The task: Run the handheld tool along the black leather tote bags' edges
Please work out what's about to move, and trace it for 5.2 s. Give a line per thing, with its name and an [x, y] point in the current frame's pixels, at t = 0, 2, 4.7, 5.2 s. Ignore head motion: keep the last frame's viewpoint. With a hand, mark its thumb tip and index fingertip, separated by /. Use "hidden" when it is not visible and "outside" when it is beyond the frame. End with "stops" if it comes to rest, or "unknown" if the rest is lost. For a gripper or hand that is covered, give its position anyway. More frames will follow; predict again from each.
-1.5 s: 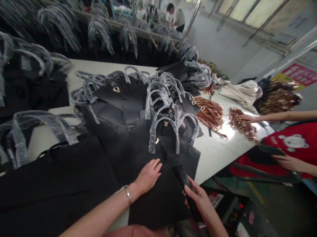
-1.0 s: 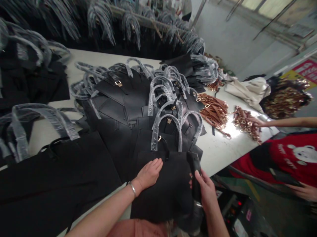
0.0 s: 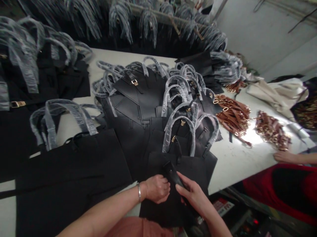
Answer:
black leather tote bag panel: [168, 191] [93, 183] hidden hidden
stack of black tote bag panels: [72, 178] [99, 183] outside [54, 169]
left hand: [169, 194]/[166, 191] [73, 145]/[61, 142] outside [121, 148]/[127, 144]

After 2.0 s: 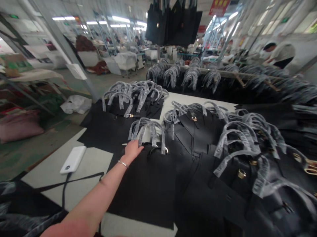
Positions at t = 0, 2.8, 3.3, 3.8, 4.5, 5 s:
stack of black tote bag panels: [143, 188] [100, 145] [134, 158] stops
black leather tote bag panel: [235, 207] [235, 207] [235, 207] [215, 236] outside outside
left hand: [145, 148]/[140, 143] [118, 112]/[111, 109] [172, 167]/[177, 166] [201, 225]/[215, 216] outside outside

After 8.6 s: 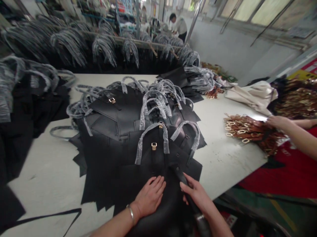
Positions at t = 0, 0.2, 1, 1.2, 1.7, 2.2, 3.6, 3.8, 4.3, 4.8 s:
black handheld nozzle tool with hose: [186, 188] [187, 190] [158, 181] [157, 185] [131, 190] [129, 187] outside outside [165, 191] [164, 185]
black leather tote bag panel: [154, 197] [154, 200] [151, 202] [151, 202] [151, 205] [152, 207] [151, 198] [152, 199] [147, 200] [151, 182]
left hand: [162, 194]/[167, 183] [161, 194]/[167, 183] [160, 199]/[161, 197] [153, 210]/[159, 199] [139, 210]/[143, 205] [141, 211]/[146, 203] [154, 205]/[161, 193] [153, 208]/[161, 193] [156, 160]/[157, 146] [151, 147]/[152, 146]
right hand: [179, 182]/[179, 173] [179, 184]/[179, 174] [154, 184]/[158, 170] [154, 189]/[158, 173] [123, 194]/[126, 177] [120, 189]/[124, 175] outside [210, 234]/[213, 219] [163, 200]/[166, 182] [161, 194]/[165, 179]

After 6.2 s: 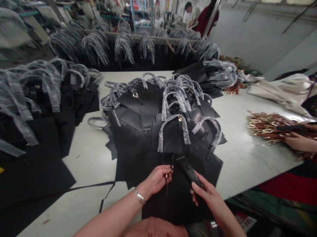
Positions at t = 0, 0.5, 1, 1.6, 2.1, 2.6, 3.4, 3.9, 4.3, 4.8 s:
black handheld nozzle tool with hose: [192, 176] [186, 183] [195, 175] [226, 171] [237, 178] [243, 179] [226, 192] [226, 198] [221, 191] [202, 175]
black leather tote bag panel: [169, 188] [169, 189] [173, 189] [177, 187] [177, 186] [178, 185] hidden hidden [179, 187] [176, 185]
left hand: [173, 171]/[173, 169] [172, 177]/[175, 175] [165, 167]/[168, 158] [160, 159]/[159, 152] stops
right hand: [191, 182]/[190, 171] [186, 188]/[185, 175] [191, 177]/[193, 168] [223, 159]/[223, 160] [234, 167]/[233, 170] [237, 164]/[236, 166] [225, 187]/[222, 180] [228, 195]/[225, 186] [219, 192]/[220, 182] [198, 169]/[198, 163]

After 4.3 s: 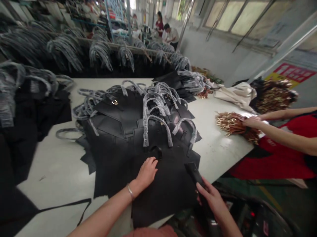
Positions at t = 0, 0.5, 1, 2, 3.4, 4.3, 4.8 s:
black handheld nozzle tool with hose: [198, 182] [183, 171] [179, 167] [170, 166] [180, 180] [170, 164] [174, 172]
black leather tote bag panel: [163, 188] [160, 185] [159, 185] [158, 184] [156, 182] [153, 179] [154, 171]
left hand: [156, 168]/[160, 163] [159, 173]/[162, 165] [159, 174]/[162, 167] [158, 186]/[163, 180] [156, 149]/[161, 148] [159, 166]/[160, 157] [150, 161]/[148, 157]
right hand: [196, 182]/[198, 174] [178, 166]/[180, 161] [176, 167]/[179, 159] [166, 169]/[169, 160] [178, 184]/[182, 174] [168, 171]/[172, 160] unknown

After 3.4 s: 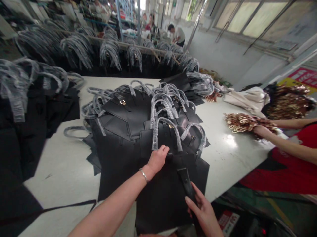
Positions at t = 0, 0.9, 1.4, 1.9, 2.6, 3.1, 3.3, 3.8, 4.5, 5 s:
black handheld nozzle tool with hose: [189, 190] [179, 173] [183, 181] [185, 187] [209, 185] [212, 178] [209, 174] [225, 186] [201, 183] [195, 178]
black leather tote bag panel: [166, 194] [163, 190] [162, 179] [129, 193] [96, 175] stops
black leather tote bag panel: [200, 168] [200, 168] [200, 168] [200, 168] [175, 180] [176, 174] [175, 173] [177, 178] [175, 181] [177, 190]
left hand: [163, 154]/[168, 153] [166, 173]/[168, 163] [155, 166]/[154, 162] [96, 167]/[93, 167] [163, 162]/[165, 153] [165, 165]/[170, 156] [165, 165]/[172, 158] [165, 166]/[172, 159] [164, 180]/[170, 171] [166, 205]/[172, 191]
right hand: [187, 195]/[190, 183] [178, 181]/[181, 168] unknown

